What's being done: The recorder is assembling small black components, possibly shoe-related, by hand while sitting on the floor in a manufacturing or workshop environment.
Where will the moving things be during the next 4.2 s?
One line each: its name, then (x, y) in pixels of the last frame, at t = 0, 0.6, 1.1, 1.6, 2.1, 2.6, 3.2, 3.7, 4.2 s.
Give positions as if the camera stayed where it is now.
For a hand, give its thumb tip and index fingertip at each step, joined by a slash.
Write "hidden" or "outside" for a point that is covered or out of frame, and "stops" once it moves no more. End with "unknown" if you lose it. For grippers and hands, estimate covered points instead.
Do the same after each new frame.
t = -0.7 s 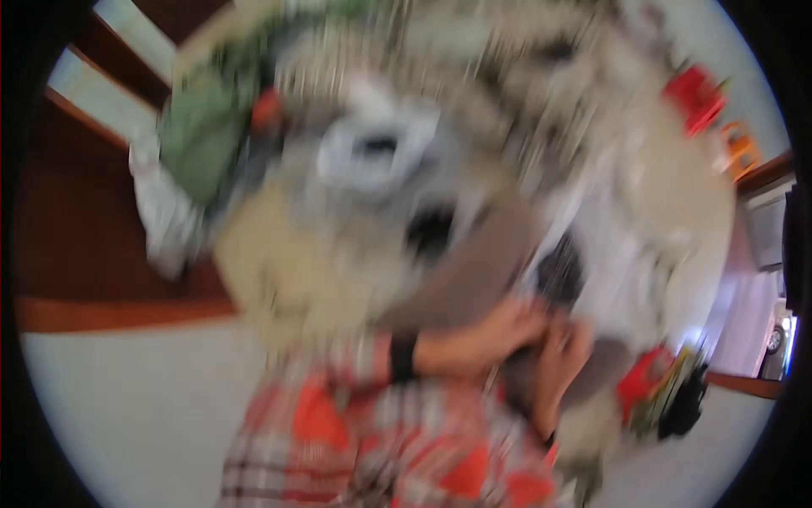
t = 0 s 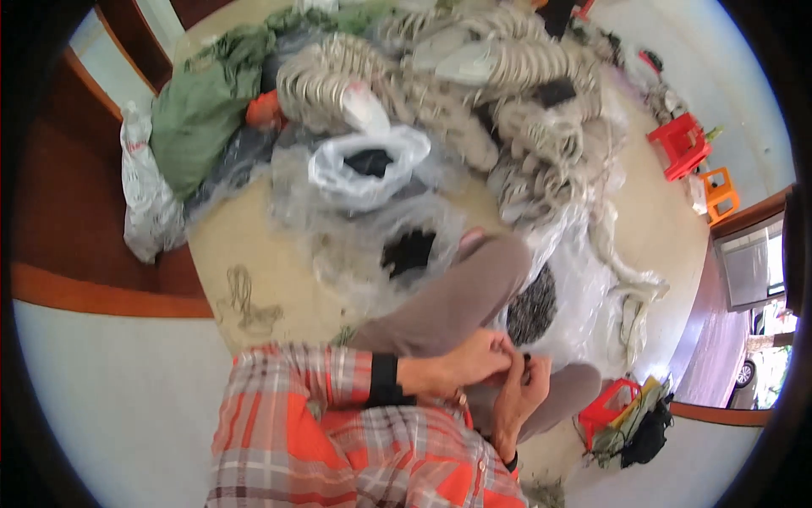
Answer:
small black strap piece: (527, 370) (540, 382) (551, 392) (557, 396) (561, 399) (572, 388) (567, 394) (570, 399) (560, 401)
left hand: (514, 364)/(515, 365) (513, 353)/(514, 361) (516, 104)/(528, 109) (516, 109)/(525, 119) (498, 269)/(503, 271) (491, 246)/(497, 254) (545, 265)/(552, 273) (351, 507)/outside unknown
right hand: (518, 359)/(520, 368) (523, 352)/(522, 356) (572, 374)/(561, 379) (570, 379)/(561, 385) (576, 388)/(567, 393) (586, 379)/(577, 385) (588, 370)/(579, 377) (597, 374)/(585, 381) (586, 381)/(577, 386)

